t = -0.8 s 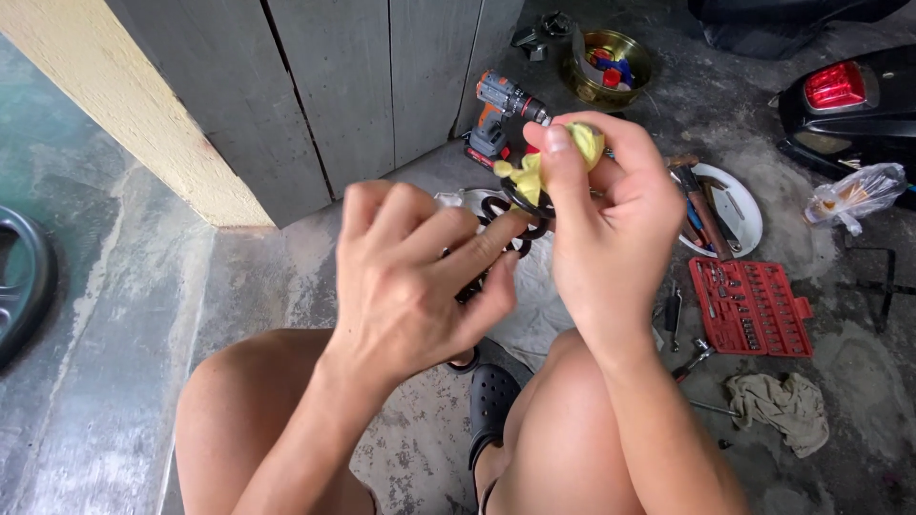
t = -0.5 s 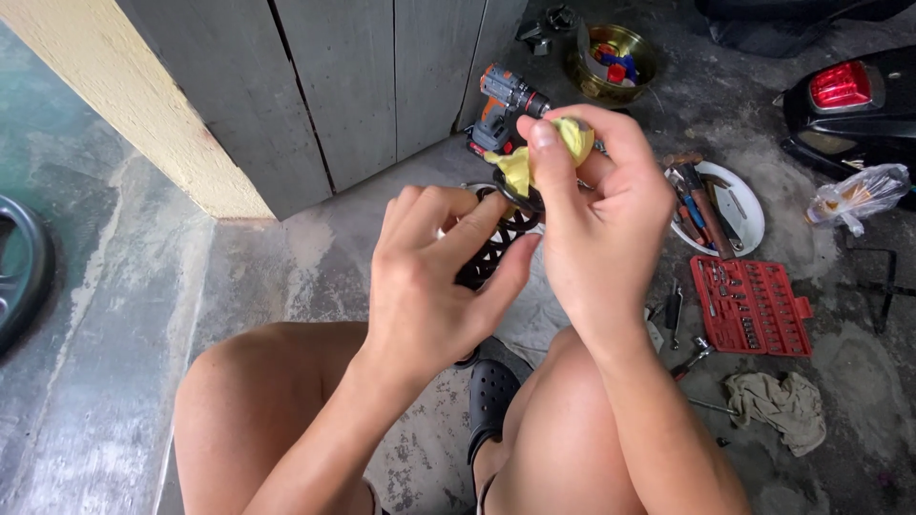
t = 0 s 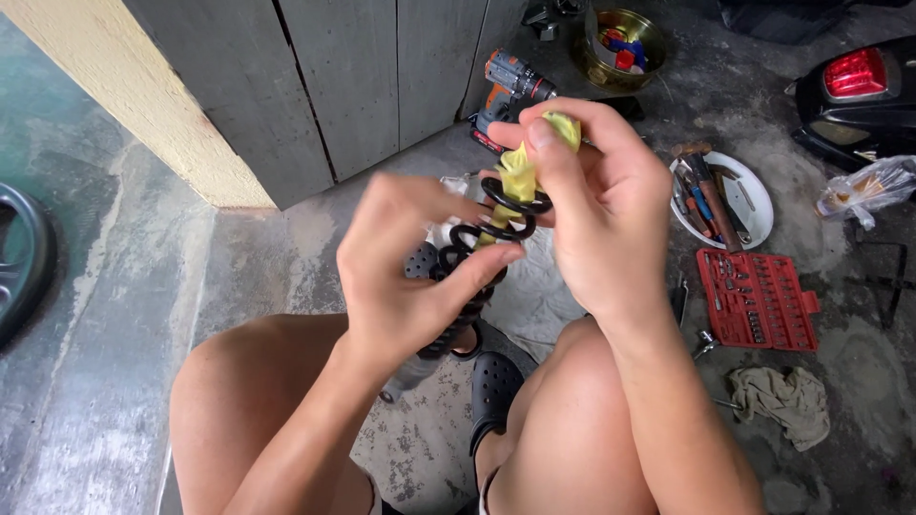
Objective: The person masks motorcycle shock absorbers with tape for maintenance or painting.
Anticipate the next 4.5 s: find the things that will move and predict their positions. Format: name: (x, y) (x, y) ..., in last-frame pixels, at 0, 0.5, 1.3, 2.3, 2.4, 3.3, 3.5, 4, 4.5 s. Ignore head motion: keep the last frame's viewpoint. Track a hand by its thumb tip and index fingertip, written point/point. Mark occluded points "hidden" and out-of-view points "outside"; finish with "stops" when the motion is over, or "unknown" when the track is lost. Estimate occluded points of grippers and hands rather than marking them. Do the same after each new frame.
black coil shock absorber with yellow taped end: (487, 240) (508, 276) (463, 258) (448, 268) (455, 267) (450, 274) (440, 259) (450, 266) (478, 291)
strip of yellow masking tape: (515, 175) (602, 211) (563, 211) (542, 247) (549, 246) (527, 262) (501, 237) (519, 244) (538, 264)
left hand: (525, 254)/(484, 205) (573, 316)/(521, 266) (524, 275)/(457, 265) (505, 275)/(429, 217) (512, 282)/(435, 222) (514, 296)/(459, 242) (509, 299)/(468, 234) (511, 301)/(464, 239) (529, 332)/(486, 261)
right hand: (545, 129)/(527, 119) (602, 153)/(554, 139) (517, 225)/(502, 174) (487, 249)/(465, 168) (497, 249)/(474, 180) (515, 221)/(475, 185) (511, 211)/(481, 172) (494, 208)/(448, 181) (519, 224)/(468, 199)

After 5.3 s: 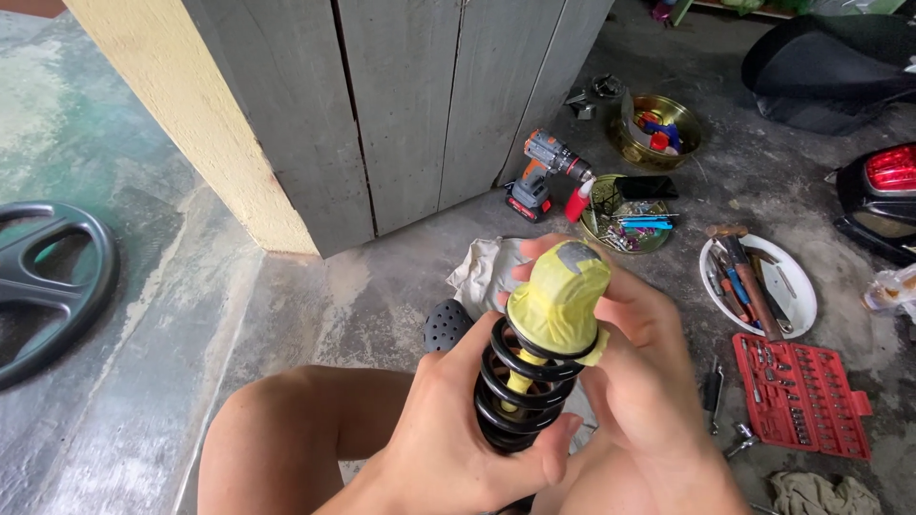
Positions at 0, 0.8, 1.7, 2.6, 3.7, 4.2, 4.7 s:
black coil shock absorber with yellow taped end: (528, 372) (515, 377) (491, 370) (510, 326) (447, 383) (433, 378) (480, 333)
strip of yellow masking tape: (595, 348) hidden (592, 317) (639, 285) (552, 299) (503, 295) (413, 254)
left hand: (567, 435)/(550, 341) (536, 482)/(549, 423) (513, 460)/(536, 392) (502, 343)/(513, 267) (413, 363)/(499, 304) (400, 340)/(472, 319) (497, 327)/(428, 274)
right hand: (568, 310)/(539, 262) (572, 289)/(506, 278) (585, 321)/(571, 308) (599, 279)/(587, 273) (519, 305)/(506, 295) (487, 309)/(473, 273) (556, 371)/(511, 268)

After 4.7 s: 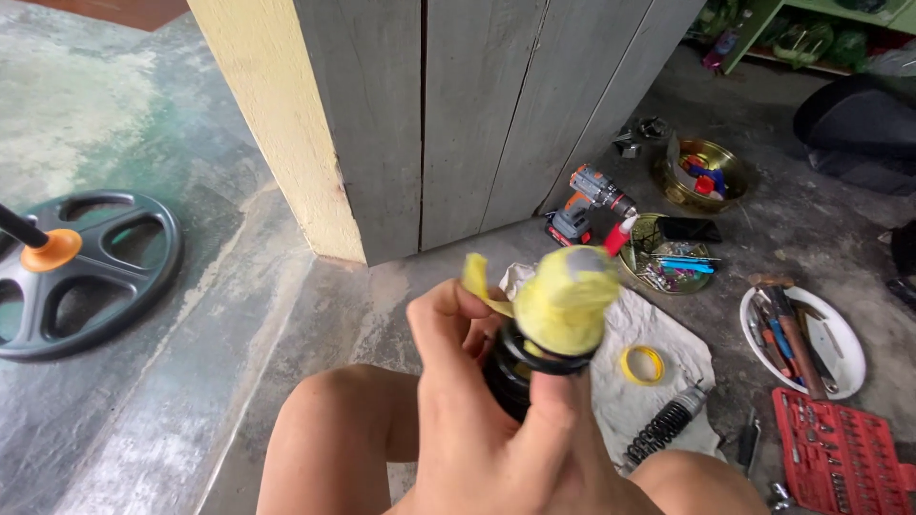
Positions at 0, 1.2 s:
black coil shock absorber with yellow taped end: (535, 365) (619, 363)
strip of yellow masking tape: (481, 283) (559, 283)
left hand: (558, 361)/(492, 304) (514, 360)/(522, 344)
right hand: (610, 411)/(563, 302) (703, 401)/(580, 329)

